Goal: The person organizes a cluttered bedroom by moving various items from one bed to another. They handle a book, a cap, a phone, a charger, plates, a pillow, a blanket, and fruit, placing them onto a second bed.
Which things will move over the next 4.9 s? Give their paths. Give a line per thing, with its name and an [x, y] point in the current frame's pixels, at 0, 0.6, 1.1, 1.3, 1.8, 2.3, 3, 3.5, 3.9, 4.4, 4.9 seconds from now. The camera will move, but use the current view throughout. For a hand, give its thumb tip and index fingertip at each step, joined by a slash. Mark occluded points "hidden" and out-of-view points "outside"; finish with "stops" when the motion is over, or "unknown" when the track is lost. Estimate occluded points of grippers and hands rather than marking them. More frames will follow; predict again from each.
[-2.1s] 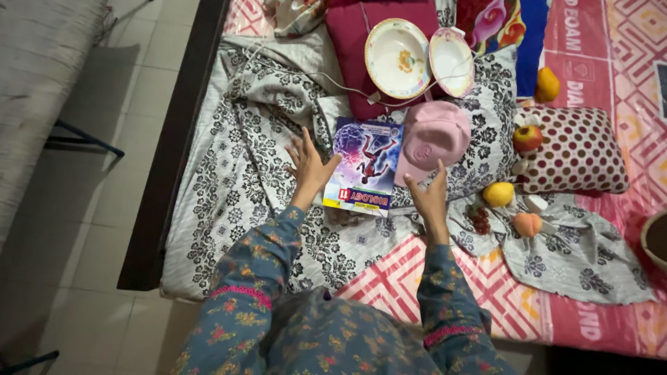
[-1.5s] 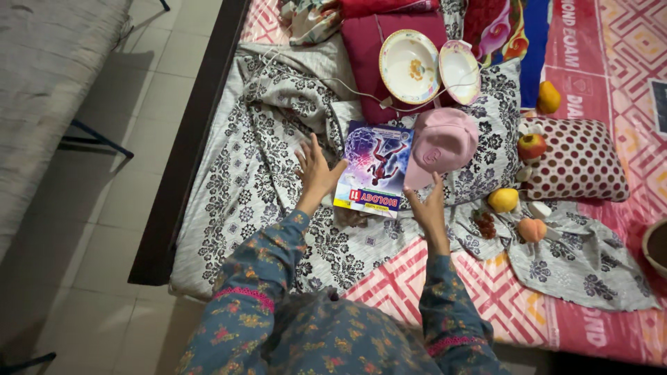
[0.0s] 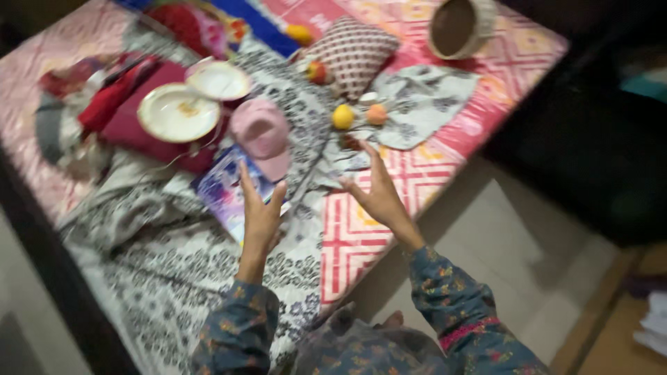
left hand: [284, 186]/[243, 164] [425, 183]/[395, 145] [539, 225]/[528, 178] [577, 262]/[578, 213] outside outside outside outside outside outside outside
right hand: [342, 181]/[363, 141] [526, 207]/[572, 180] [641, 303]/outside outside outside outside outside outside outside outside outside

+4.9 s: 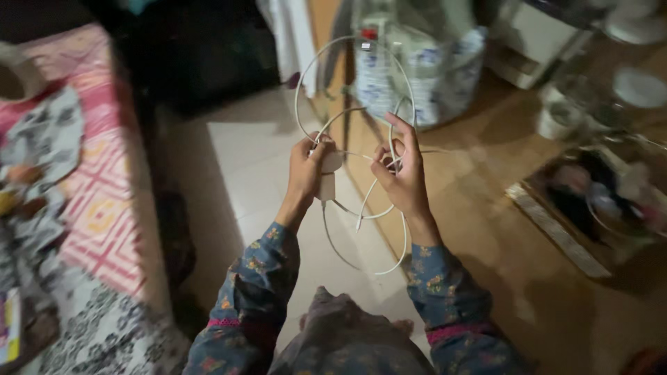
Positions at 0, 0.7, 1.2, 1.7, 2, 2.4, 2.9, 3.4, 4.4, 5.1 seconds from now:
white chargers with cables: [329, 175] [104, 225] outside outside outside [33, 243] stops
left hand: [327, 142]/[333, 145] [29, 208]/[45, 210] outside outside outside outside outside outside outside outside
right hand: [373, 163]/[387, 115] [111, 171]/[77, 130] outside outside outside outside outside outside outside outside

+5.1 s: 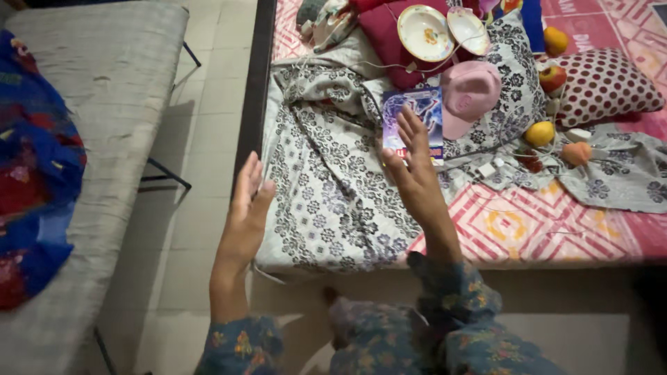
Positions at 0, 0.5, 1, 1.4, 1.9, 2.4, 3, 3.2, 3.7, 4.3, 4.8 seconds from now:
left hand: [271, 180]/[254, 153] [117, 150]/[121, 131] [53, 121]/[76, 99] [82, 100]/[101, 75] [134, 29]/[157, 18] outside outside outside outside outside outside
right hand: [387, 151]/[408, 107] [268, 121]/[300, 91] [148, 125]/[199, 101] [128, 121]/[177, 102] [167, 48]/[218, 42] outside outside/[340, 0] outside outside [400, 8]/[407, 9] outside

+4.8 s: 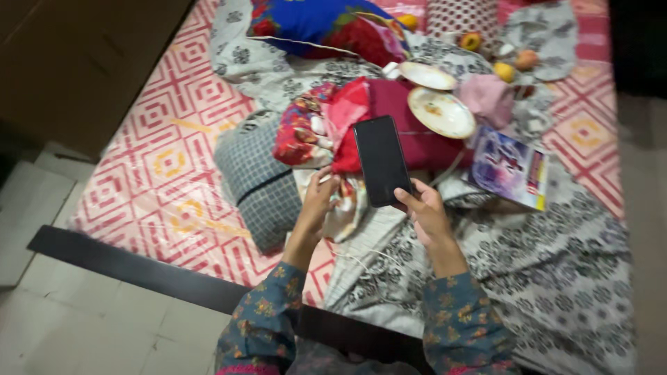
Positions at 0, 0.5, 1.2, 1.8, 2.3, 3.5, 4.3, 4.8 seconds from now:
black smartphone: [381, 161] [498, 222] outside outside outside outside outside hidden
left hand: [334, 179]/[332, 169] [512, 227]/[514, 220] outside outside outside unknown
right hand: [399, 190]/[396, 181] [538, 289]/[532, 257] outside outside outside outside outside outside

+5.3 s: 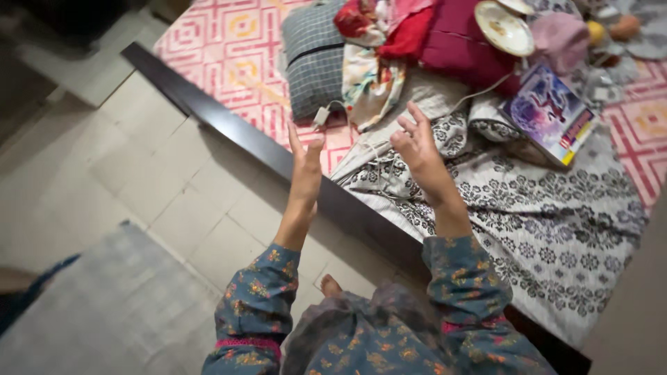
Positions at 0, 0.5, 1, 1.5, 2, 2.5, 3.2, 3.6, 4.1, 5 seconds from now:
yellow-rimmed plate with centre flower: [504, 28] [504, 28] [508, 16] [499, 52] [495, 74] [469, 113] [488, 253] outside outside outside
pink-rimmed white plate: [517, 5] [517, 5] [517, 5] [504, 4] [496, 21] [476, 70] [541, 239] outside outside outside
left hand: [320, 138]/[289, 118] [393, 90]/[369, 78] [445, 40]/[418, 25] [486, 60]/[484, 54] [466, 60]/[467, 54] [446, 88]/[446, 85] [499, 212]/[511, 213] [480, 347]/[498, 354] outside outside
right hand: [395, 134]/[411, 103] [472, 91]/[510, 78] [493, 35]/[512, 24] [491, 18]/[500, 6] [485, 38]/[484, 25] [470, 88]/[465, 74] [507, 244]/[522, 228] outside outside outside

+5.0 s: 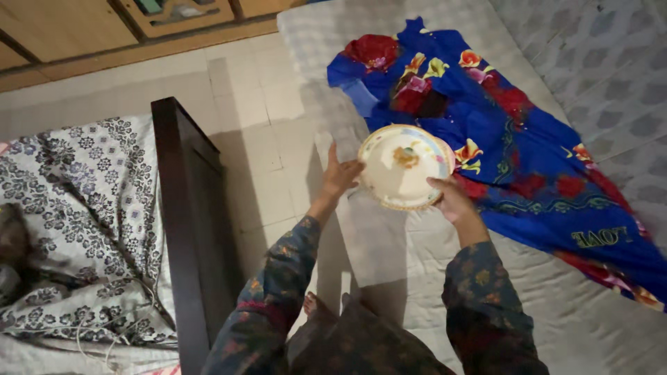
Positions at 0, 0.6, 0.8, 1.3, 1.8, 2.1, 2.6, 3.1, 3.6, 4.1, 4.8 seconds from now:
yellow-rimmed plate with centre flower: [404, 167] [491, 180] [491, 180] [491, 180] [491, 180] [491, 180] [491, 180] [491, 180] [491, 180] [491, 180] hidden
pink-rimmed white plate: [446, 158] [432, 159] [432, 159] [432, 159] [432, 159] [432, 159] [432, 159] [432, 159] [432, 159] [432, 159] hidden
left hand: [361, 165]/[332, 143] [366, 168]/[341, 152] [338, 163]/[319, 154] [249, 207]/[242, 198] [202, 211]/[205, 201] [259, 188]/[260, 181] [327, 171]/[324, 170] [352, 168]/[352, 166] [400, 137]/[396, 126] [262, 147]/[264, 126] outside
right hand: [431, 179]/[428, 171] [466, 174]/[462, 169] [420, 172]/[425, 158] [336, 182]/[338, 157] [325, 196]/[344, 171] [394, 205]/[418, 185] [489, 206]/[512, 191] [504, 197]/[526, 182] [508, 183]/[531, 165] [376, 145]/[394, 111] [74, 266]/[66, 234]

